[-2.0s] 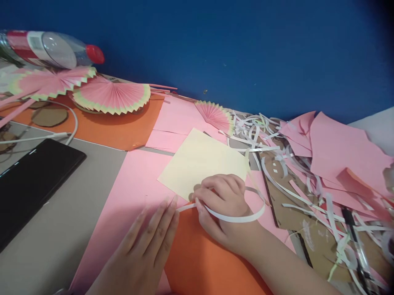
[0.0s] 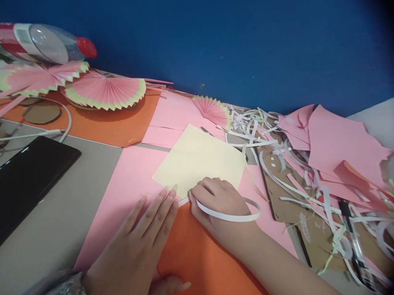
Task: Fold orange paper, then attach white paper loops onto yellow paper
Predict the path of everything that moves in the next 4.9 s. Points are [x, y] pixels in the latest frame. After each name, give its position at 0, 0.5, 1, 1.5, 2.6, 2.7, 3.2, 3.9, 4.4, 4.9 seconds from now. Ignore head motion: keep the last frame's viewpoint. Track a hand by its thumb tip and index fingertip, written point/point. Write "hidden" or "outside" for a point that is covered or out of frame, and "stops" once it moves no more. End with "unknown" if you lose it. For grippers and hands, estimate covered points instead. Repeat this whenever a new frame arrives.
orange paper sheet: [203, 261] [203, 260] [203, 262] [217, 275] outside outside [209, 276] [201, 261] [204, 263] [206, 262]
white tape strip: [233, 218] [231, 213] [231, 210] [233, 201] [219, 202] [219, 204] [217, 202] [217, 205] [220, 205] [217, 194]
yellow paper sheet: [197, 160] [197, 160] [197, 160] [197, 160] [175, 161] stops
left hand: [187, 273]/[178, 207] [187, 270]/[179, 206] [188, 271]/[179, 206] [190, 272]/[190, 204] [189, 274]/[175, 206] [191, 285]/[176, 206] [184, 286]/[175, 205] [185, 292]/[176, 204] [191, 283]/[178, 199] [188, 276]/[181, 200]
right hand: [198, 194]/[197, 202] [199, 195]/[198, 204] [198, 194]/[198, 203] [201, 191]/[206, 199] [182, 198]/[186, 202] [181, 198]/[185, 201] [180, 192]/[183, 197] [182, 190]/[183, 195] [183, 189]/[186, 192] [184, 187]/[185, 190]

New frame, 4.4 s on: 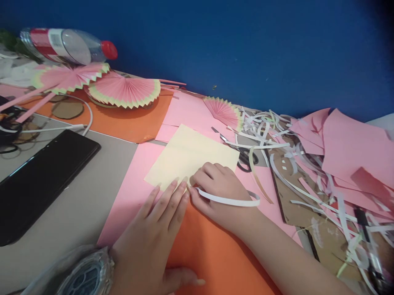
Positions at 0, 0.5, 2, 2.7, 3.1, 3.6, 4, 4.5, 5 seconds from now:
orange paper sheet: [215, 256] [217, 255] [225, 254] [228, 260] [225, 257] [224, 257] [223, 257] [224, 257] [241, 284]
white tape strip: [231, 202] [228, 191] [232, 188] [234, 184] [234, 182] [235, 185] [235, 183] [234, 184] [242, 182]
right hand: [194, 185]/[197, 189] [195, 183]/[196, 186] [199, 179]/[204, 181] [202, 177]/[202, 175] [203, 176]/[203, 174] [203, 176]/[206, 171] [203, 174]/[207, 170] [204, 173]/[203, 163] [202, 177]/[199, 174]

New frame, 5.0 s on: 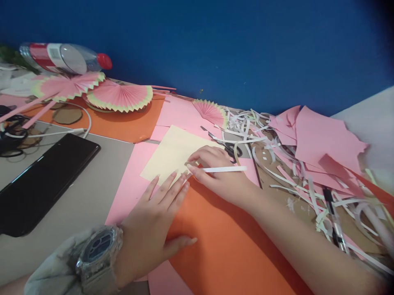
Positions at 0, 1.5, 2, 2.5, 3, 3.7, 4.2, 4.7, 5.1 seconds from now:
orange paper sheet: [225, 246] [219, 245] [215, 230] [214, 228] [214, 228] [216, 228] [220, 261] [250, 261] [243, 231]
white tape strip: [224, 169] [217, 170] [216, 170] [216, 170] [214, 170] [216, 169] [223, 176] [209, 154] [205, 139]
yellow paper sheet: [175, 152] [172, 158] [192, 153] stops
left hand: [195, 237]/[191, 183] [192, 230]/[190, 182] [191, 229]/[188, 182] [191, 227]/[189, 181] [192, 227]/[189, 181] [191, 226]/[191, 181] [193, 197]/[193, 190] [204, 185]/[191, 193] [204, 171]/[204, 175]
right hand: [192, 167]/[189, 165] [190, 175]/[191, 164] [192, 174]/[190, 163] [195, 173]/[189, 163] [196, 172]/[190, 163] [196, 173]/[191, 164] [204, 178]/[187, 174] [212, 203]/[180, 180] [281, 148]/[264, 157]

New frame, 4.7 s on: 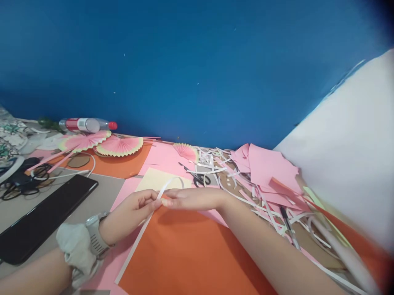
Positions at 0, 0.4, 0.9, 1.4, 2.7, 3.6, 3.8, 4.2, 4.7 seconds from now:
orange paper sheet: [191, 254] [192, 236] [188, 233] [190, 232] [189, 236] [187, 236] [177, 236] [172, 236] [165, 237]
white tape strip: [169, 182] [168, 172] [173, 175] [171, 174] [165, 164] [166, 168] [165, 177] [163, 178] [165, 181]
black-handled scissors: [196, 176] [196, 176] [195, 175] [197, 175] [202, 201] [192, 201] [188, 202] [185, 203] [187, 206]
left hand: [165, 202]/[159, 210] [166, 193]/[170, 197] [167, 197]/[175, 198] [167, 195]/[175, 195] [163, 192]/[166, 185] [161, 192]/[165, 196] [157, 188]/[160, 196] [157, 189]/[162, 193] [156, 188]/[160, 196]
right hand: [160, 207]/[153, 202] [213, 176]/[209, 182] [205, 180]/[204, 179] [205, 179]/[205, 178] [207, 213]/[207, 211] [192, 211]/[190, 210] [185, 212]/[187, 212] [183, 213]/[188, 212] [180, 213]/[190, 214]

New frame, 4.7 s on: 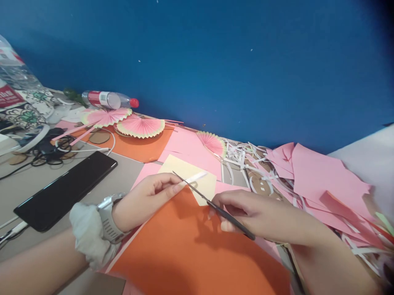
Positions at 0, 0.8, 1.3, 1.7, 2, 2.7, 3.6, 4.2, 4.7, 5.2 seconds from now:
orange paper sheet: [197, 250] [184, 269] [194, 271] [191, 260] [183, 254] [174, 245] [173, 246] [171, 243] [174, 243] [182, 243]
white tape strip: [196, 176] [198, 171] [187, 163] [186, 168] [188, 170] [191, 169] [191, 169] [189, 168] [187, 169] [181, 164]
black-handled scissors: [215, 207] [212, 200] [204, 185] [200, 196] [197, 196] [198, 200] [196, 200] [196, 199] [193, 196] [195, 190]
left hand: [186, 183]/[188, 192] [185, 177]/[182, 186] [177, 170]/[179, 176] [182, 176]/[181, 189] [183, 179]/[182, 192] [181, 182]/[182, 196] [180, 183]/[180, 197] [180, 181]/[179, 195] [179, 179]/[179, 193] [177, 177]/[176, 186]
right hand: [214, 220]/[223, 221] [214, 217]/[215, 214] [203, 199]/[219, 196] [198, 207]/[206, 210] [197, 207]/[200, 213] [205, 217]/[193, 218] [202, 220]/[199, 220] [200, 216]/[196, 219] [195, 207]/[190, 217] [206, 198]/[204, 208]

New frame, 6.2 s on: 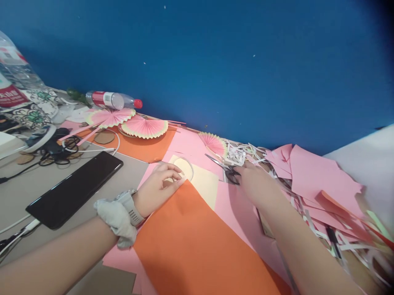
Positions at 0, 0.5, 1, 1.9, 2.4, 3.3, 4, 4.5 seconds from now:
orange paper sheet: [197, 244] [198, 249] [205, 249] [202, 251] [202, 251] [202, 251] [223, 249] [247, 278]
white tape strip: [188, 165] [182, 157] [203, 184] [195, 189] [204, 182] [212, 180] hidden [231, 193]
black-handled scissors: [227, 169] [237, 172] stops
left hand: [184, 179]/[183, 184] [186, 184]/[188, 174] [183, 183]/[186, 173] [178, 177]/[178, 191] [184, 193]/[186, 200] [190, 209]/[179, 198] [195, 265]/[212, 249] outside/[237, 246]
right hand: [239, 173]/[237, 176] [195, 164]/[195, 167] [217, 173]/[206, 173] [204, 185]/[195, 178] [199, 181]/[187, 170] [191, 191]/[196, 206] [258, 161]/[253, 173] [199, 193]/[201, 207]

